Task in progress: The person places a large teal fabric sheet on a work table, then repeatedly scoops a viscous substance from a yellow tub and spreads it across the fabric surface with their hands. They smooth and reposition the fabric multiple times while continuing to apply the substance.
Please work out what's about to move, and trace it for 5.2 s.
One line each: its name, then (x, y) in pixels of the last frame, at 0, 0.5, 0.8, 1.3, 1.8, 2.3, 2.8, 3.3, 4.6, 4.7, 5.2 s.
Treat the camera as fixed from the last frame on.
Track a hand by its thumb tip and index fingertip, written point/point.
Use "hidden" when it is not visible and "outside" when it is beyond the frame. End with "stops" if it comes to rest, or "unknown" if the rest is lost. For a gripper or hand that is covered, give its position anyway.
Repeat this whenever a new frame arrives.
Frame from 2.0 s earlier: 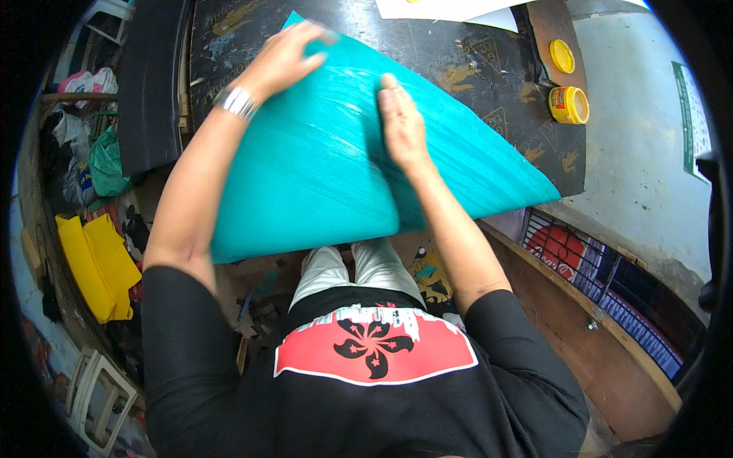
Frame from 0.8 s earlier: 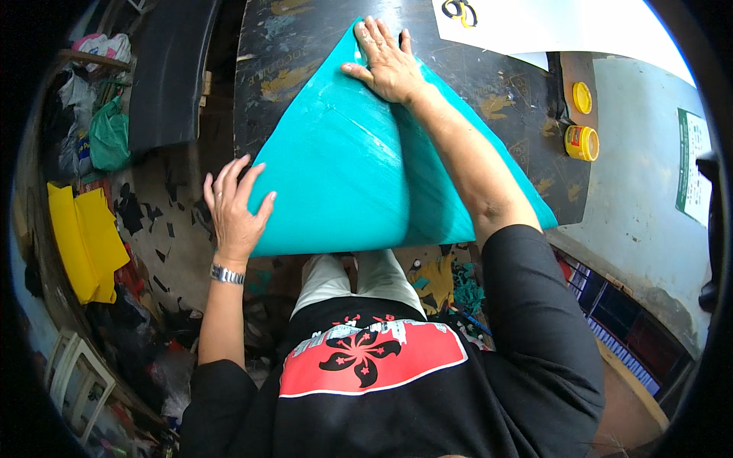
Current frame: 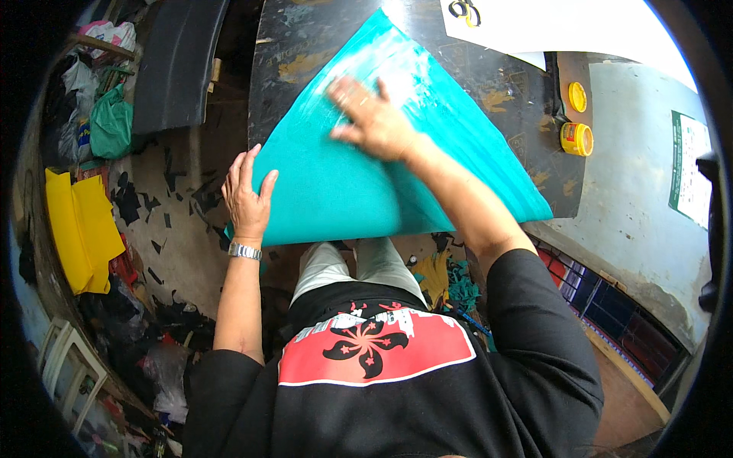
large teal fabric sheet: (378, 169) (386, 143) (395, 150) (398, 150) (382, 159) (405, 153) (403, 137) (379, 134) (400, 135) (394, 134) (391, 135)
left hand: (275, 171)/(256, 146) (255, 165)/(243, 146) (253, 166)/(241, 148) (248, 163)/(235, 149) (243, 164)/(231, 152) (244, 161)/(231, 150) (219, 101)/(213, 102) (248, 102)/(245, 75) (295, 90)/(287, 73) (295, 91)/(288, 74) (291, 94)/(286, 63)
right hand: (329, 142)/(327, 94) (337, 174)/(331, 140) (421, 110)/(459, 92) (429, 127)/(460, 108) (369, 89)/(404, 62) (517, 177)/(539, 176) (525, 181)/(549, 182) unknown

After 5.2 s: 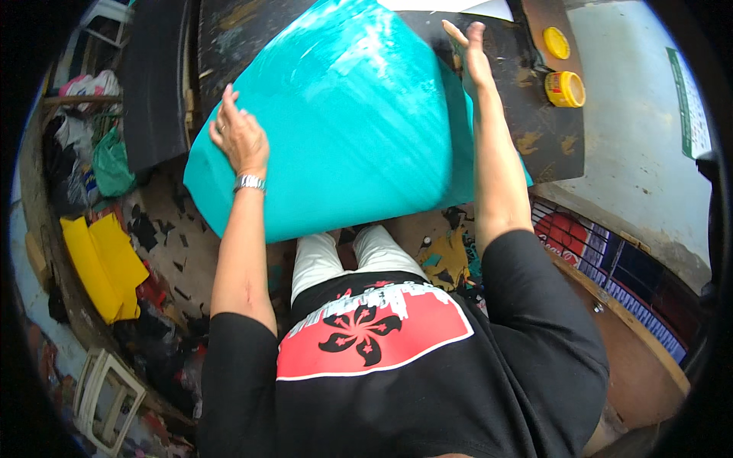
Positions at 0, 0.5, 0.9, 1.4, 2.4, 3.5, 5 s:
left hand: (244, 112)/(231, 86) (232, 120)/(210, 97) (218, 125)/(223, 125) (226, 133)/(218, 120) (206, 139)/(200, 128) (199, 150)/(193, 139) (197, 136)/(192, 125)
right hand: (472, 25)/(439, 23) (246, 107)/(268, 60) (231, 137)/(239, 92) (234, 134)/(250, 87) (419, 50)/(458, 39) (465, 34)/(496, 32) (511, 85)/(550, 96)

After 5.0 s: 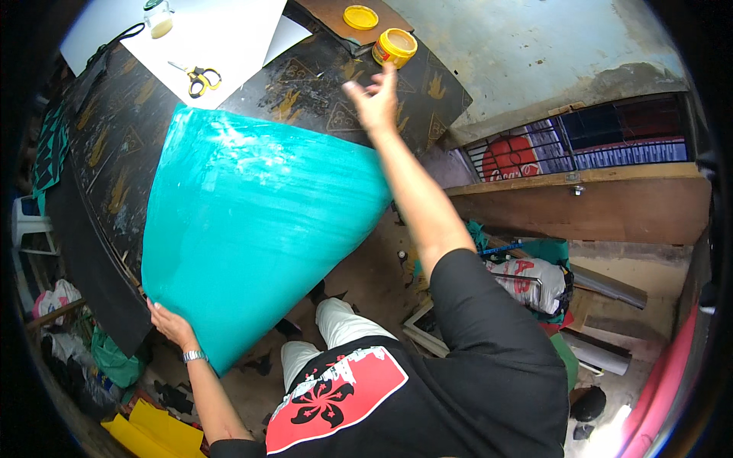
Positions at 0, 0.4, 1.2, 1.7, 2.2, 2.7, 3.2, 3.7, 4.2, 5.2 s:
large teal fabric sheet: (252, 218) (256, 222) (254, 222) (252, 223) (252, 218) (252, 236) (245, 228) (247, 234) (248, 226) (248, 225)
open yellow tub: (394, 48) (390, 51) (337, 81) (334, 79) (319, 83) stops
left hand: (154, 304)/(146, 297) (152, 313)/(145, 307) (154, 311)/(147, 303) (155, 309)/(149, 303) (158, 304)/(152, 295) (161, 289)/(153, 280) (162, 284)/(157, 276) (159, 286)/(155, 276) (159, 289)/(151, 280) (156, 299)/(149, 291)
right hand: (340, 89)/(383, 67) (381, 39)/(418, 24) (354, 70)/(372, 35) (343, 76)/(360, 85) (358, 45)/(351, 47) (203, 277)/(193, 233) (206, 279)/(198, 234) (226, 321)/(215, 302) (237, 290)/(226, 246) (307, 87)/(337, 50)

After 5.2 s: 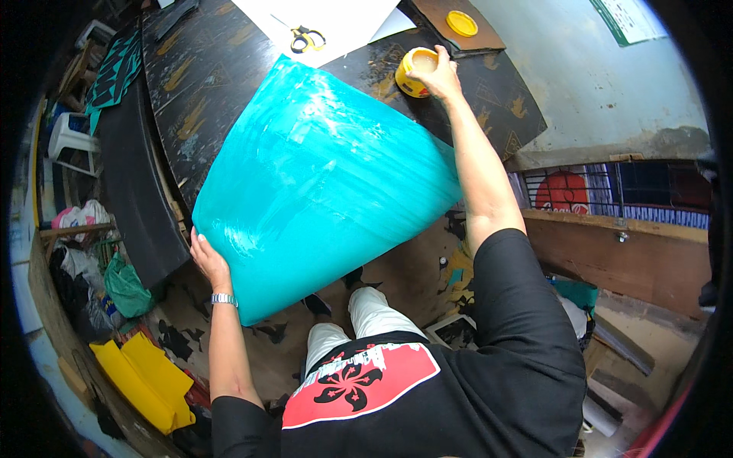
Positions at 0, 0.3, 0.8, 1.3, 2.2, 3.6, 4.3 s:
large teal fabric sheet: (315, 189) (319, 186) (313, 187) (304, 197) (322, 188) (402, 139) (400, 136)
open yellow tub: (417, 72) (402, 72) (359, 68) (248, 57) (213, 68) stops
left hand: (199, 236)/(192, 227) (201, 236)/(194, 227) (204, 236)/(197, 225) (204, 237)/(197, 227) (184, 236)/(178, 229) (243, 232)/(213, 232) (239, 238)/(213, 226)
right hand: (405, 74)/(437, 47) (392, 74)/(419, 48) (360, 59)/(379, 49) (234, 60)/(265, 34) (470, 187)/(493, 174) (516, 36)/(518, 8) (536, 189)/(522, 194)

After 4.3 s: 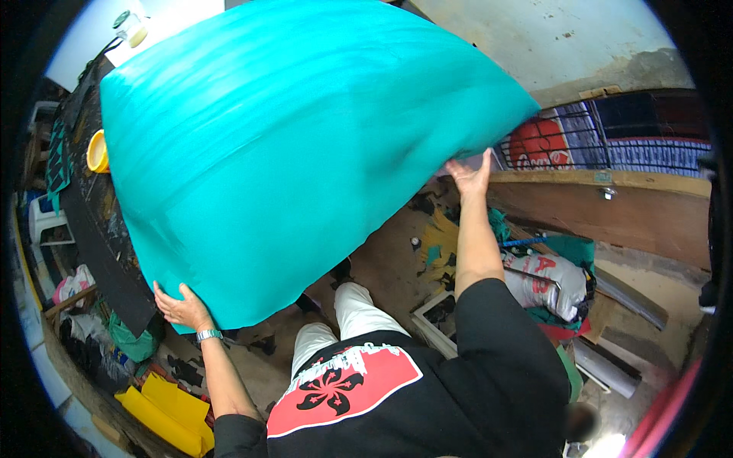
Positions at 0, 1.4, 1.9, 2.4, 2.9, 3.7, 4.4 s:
large teal fabric sheet: (292, 143) (290, 147) (265, 142) (227, 150) (209, 144) (238, 161) (270, 158)
left hand: (179, 285)/(154, 282) (220, 264)/(185, 267) (210, 264)/(181, 257) (192, 252)/(180, 238) (193, 252)/(178, 236) (184, 255)/(173, 242) (174, 261)/(165, 248)
right hand: (488, 151)/(477, 159) (473, 125)/(520, 119) (321, 162)/(335, 111) (274, 100)/(293, 55) (109, 148)/(122, 119) (195, 106)/(192, 153) (329, 104)/(350, 67)

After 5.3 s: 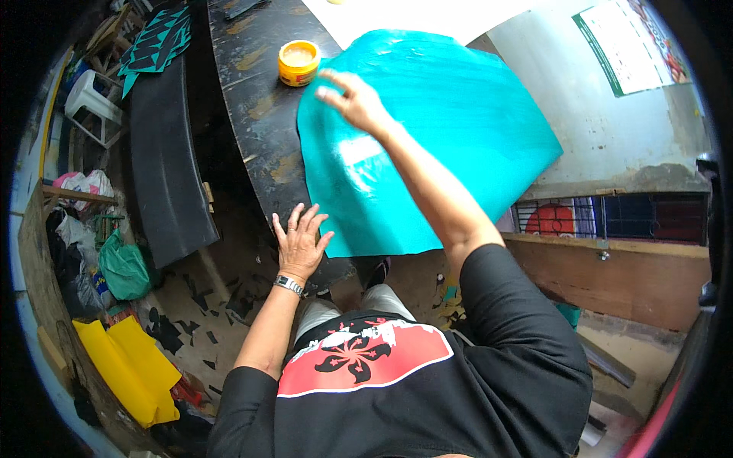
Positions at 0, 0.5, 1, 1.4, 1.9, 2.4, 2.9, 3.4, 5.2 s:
large teal fabric sheet: (429, 140) (434, 118) (422, 146) (423, 167) (420, 168) (424, 150) (430, 120) (388, 179) (414, 172)
left hand: (331, 235)/(323, 217) (335, 235)/(326, 218) (320, 236)/(314, 217) (306, 231)/(297, 216) (309, 230)/(304, 216) (318, 231)/(312, 216) (323, 234)/(318, 220) (316, 234)/(313, 219) (320, 240)/(308, 228)
right hand: (314, 100)/(317, 79) (295, 50)/(290, 42) (303, 95)/(313, 136) (491, 163)/(500, 152) (415, 176)/(431, 142) (267, 180)/(269, 148) (275, 67)/(294, 58) (267, 87)/(284, 107) (312, 228)/(319, 186)

